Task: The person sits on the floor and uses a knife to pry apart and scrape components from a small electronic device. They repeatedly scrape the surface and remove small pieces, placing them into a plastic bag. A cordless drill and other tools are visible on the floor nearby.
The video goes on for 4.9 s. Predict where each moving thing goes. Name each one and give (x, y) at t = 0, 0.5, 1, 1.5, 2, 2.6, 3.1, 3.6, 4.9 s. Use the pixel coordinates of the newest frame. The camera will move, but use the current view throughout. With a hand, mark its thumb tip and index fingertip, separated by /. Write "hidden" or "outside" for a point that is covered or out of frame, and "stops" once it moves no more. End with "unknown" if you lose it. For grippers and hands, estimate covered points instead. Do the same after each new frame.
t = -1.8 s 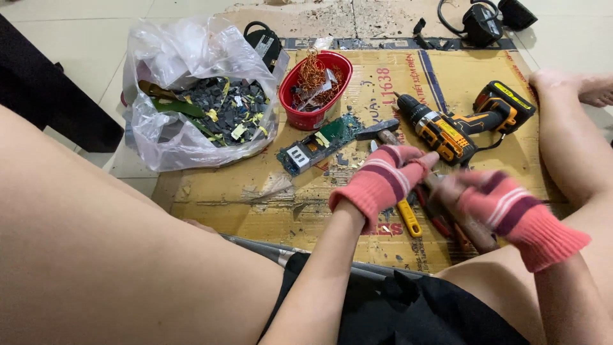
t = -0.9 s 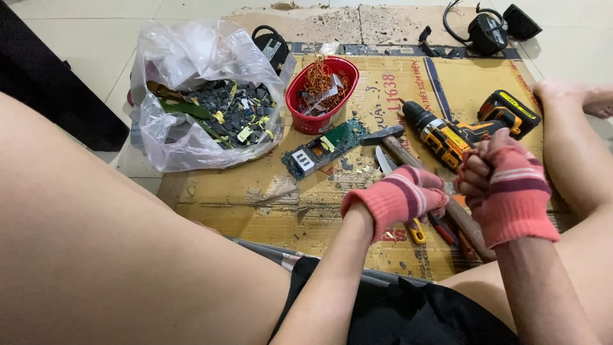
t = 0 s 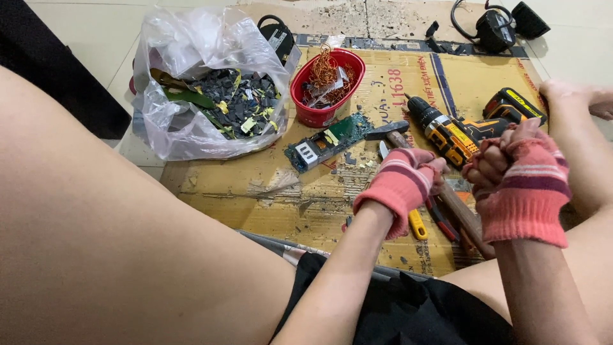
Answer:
tangle of thin copper wire: (471, 171) (454, 179) (470, 184) (503, 191) (476, 186) (509, 194) (451, 183) (465, 182) (573, 194)
small transformer bobbin with yellow tape: hidden hidden (449, 180) (462, 172) (451, 160) (443, 166) (436, 171) (426, 165) (390, 150)
left hand: (440, 163)/(444, 166) (434, 175)/(430, 172) (441, 156)/(450, 159) (456, 170)/(470, 169) (442, 153)/(446, 158) (454, 217)/(448, 214) (434, 168)/(441, 164) (418, 143)/(430, 155) (377, 134)/(386, 136)
right hand: (537, 112)/(516, 144) (495, 141)/(492, 158) (513, 165)/(529, 167) (567, 148)/(553, 164) (534, 147)/(521, 167) (585, 149)/(563, 168) (451, 178)/(444, 185) (470, 177)/(462, 184) (554, 174)/(545, 175)

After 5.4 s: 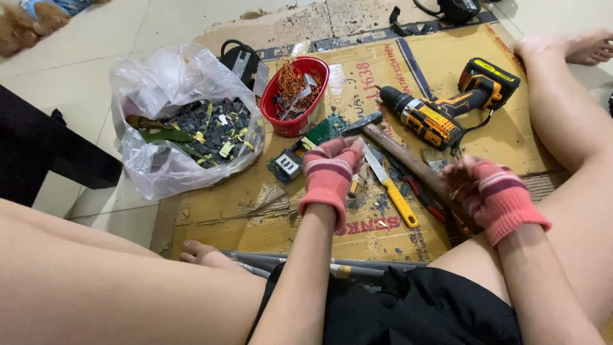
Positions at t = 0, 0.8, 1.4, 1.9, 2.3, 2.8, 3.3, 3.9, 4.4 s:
tangle of thin copper wire: (460, 182) (446, 199) (405, 176) (420, 174) (419, 192) (431, 190) (419, 182) (404, 160) hidden
left hand: (358, 142)/(352, 129) (444, 181)/(435, 165) (404, 155)/(408, 164) (399, 152)/(398, 155) (412, 168)/(408, 166) (403, 146)/(424, 172) (399, 158)/(418, 172) (409, 150)/(421, 156) (381, 149)/(381, 144)
right hand: (467, 160)/(464, 161) (447, 124)/(441, 129) (411, 151)/(404, 179) (422, 143)/(420, 140) (439, 137)/(444, 167) (442, 153)/(438, 164) (433, 153)/(430, 161) (412, 150)/(407, 156) (374, 190)/(368, 176)

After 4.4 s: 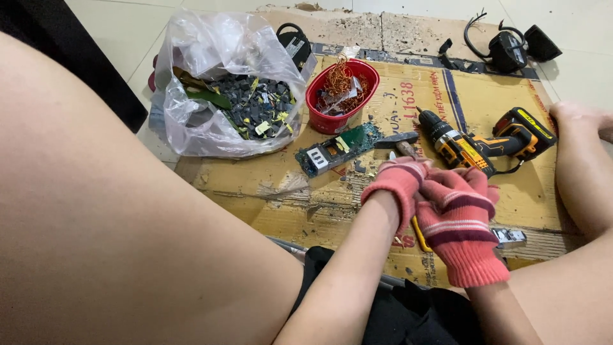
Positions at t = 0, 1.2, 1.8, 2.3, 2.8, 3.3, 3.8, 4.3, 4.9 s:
tangle of thin copper wire: hidden (419, 163) (453, 191) hidden hidden hidden (427, 182) (431, 195) (429, 190)
left hand: (428, 166)/(426, 161) (407, 125)/(426, 144) (441, 173)/(426, 190) (441, 173)/(434, 192) (443, 178)/(433, 192) (441, 184)/(437, 202) (431, 170)/(432, 193) (434, 166)/(438, 193) (431, 180)/(415, 177)
right hand: (415, 202)/(411, 188) (428, 154)/(415, 158) (469, 160)/(454, 166) (461, 167)/(451, 168) (455, 172)/(453, 168) (468, 164)/(430, 173) (434, 177)/(425, 172) (431, 195)/(430, 191) (433, 186)/(433, 188)

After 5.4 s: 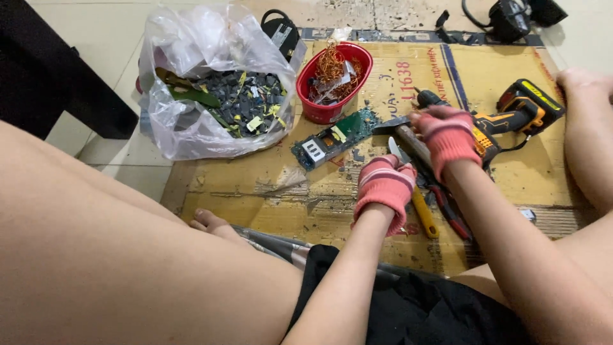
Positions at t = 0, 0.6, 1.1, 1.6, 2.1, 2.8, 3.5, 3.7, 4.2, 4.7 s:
yellow-handled knife: (416, 194) (416, 194) (416, 194) (416, 194) (416, 194) (423, 177) (473, 173) stops
long green circuit board with white socket: (335, 138) (335, 138) (335, 138) (335, 138) (340, 126) (340, 131) (349, 166) (348, 172) (330, 185) (330, 185)
tangle of thin copper wire: (410, 119) (376, 84) (354, 54) (350, 63) hidden hidden hidden hidden hidden hidden
left hand: (416, 168)/(405, 166) (388, 167)/(382, 166) (379, 161)/(376, 157) (342, 137)/(337, 139) (340, 138)/(309, 125) (342, 148)/(318, 129) (366, 188)/(330, 170) (361, 192)/(330, 172) (384, 146)/(377, 123) (421, 125)/(423, 107)
right hand: (411, 115)/(418, 109) (379, 77)/(377, 69) (367, 45)/(365, 44) (357, 59)/(357, 67) (428, 153)/(425, 155) (426, 175)/(442, 170) (409, 170)/(416, 172) (398, 168)/(407, 178) (414, 191)/(425, 198) (429, 197)/(437, 196)

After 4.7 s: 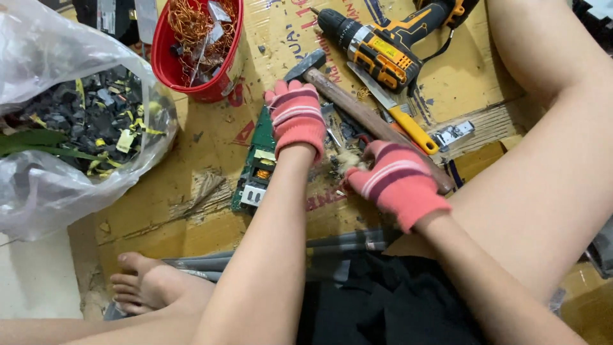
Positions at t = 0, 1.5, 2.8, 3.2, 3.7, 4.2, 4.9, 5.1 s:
yellow-handled knife: (394, 109) (388, 121) (319, 140) (315, 143) (309, 149) (368, 131) (390, 121) (392, 125)
small circuit board piece with gray casing: hidden (338, 148) (312, 147) (311, 148) (310, 140) (309, 137) (348, 148) (352, 149)
left hand: (320, 94)/(314, 73) (318, 162)/(329, 158) (299, 173)/(309, 164) (293, 174)/(302, 164) (286, 171)/(294, 160) (288, 155)/(294, 153) (317, 148)/(328, 148) (326, 143)/(334, 151)
right hand: (354, 170)/(365, 159) (364, 135)/(365, 161) (336, 176)/(331, 133) (331, 180)/(325, 136) (324, 181)/(312, 154) (379, 131)/(336, 124) (369, 142)/(366, 132) (373, 147)/(366, 137)

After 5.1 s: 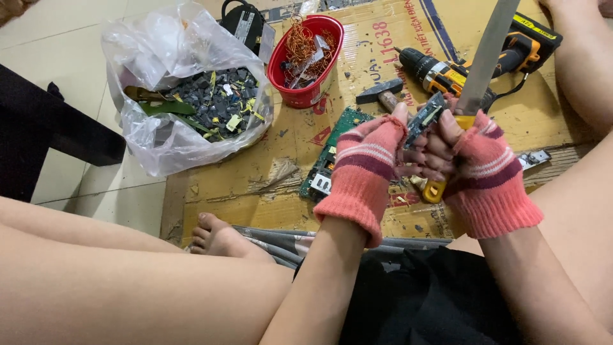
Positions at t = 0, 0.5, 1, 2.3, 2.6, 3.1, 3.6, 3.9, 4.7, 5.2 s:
yellow-handled knife: (468, 107) (472, 108) (470, 111) (443, 120) (406, 138) (398, 136) (428, 124) (421, 130) (408, 148) (394, 130)
small circuit board piece with gray casing: (424, 118) (432, 117) (424, 119) (405, 143) (387, 133) (391, 134) (389, 128) (397, 138) (396, 123) (399, 119)
left hand: (398, 106)/(404, 121) (409, 106)/(421, 120) (401, 113)/(414, 128) (400, 127)/(395, 139) (368, 128)/(378, 144) (376, 128)/(386, 142) (367, 121)/(377, 143) (380, 125)/(391, 150) (374, 123)/(385, 129) (378, 127)/(387, 126)
right hand: (448, 113)/(440, 106) (454, 113)/(436, 110) (452, 110)/(445, 136) (416, 125)/(419, 125) (401, 145)/(387, 109) (404, 144)/(399, 118) (434, 124)/(426, 94) (431, 132)/(402, 107) (410, 143)/(396, 107) (405, 152)/(407, 113)

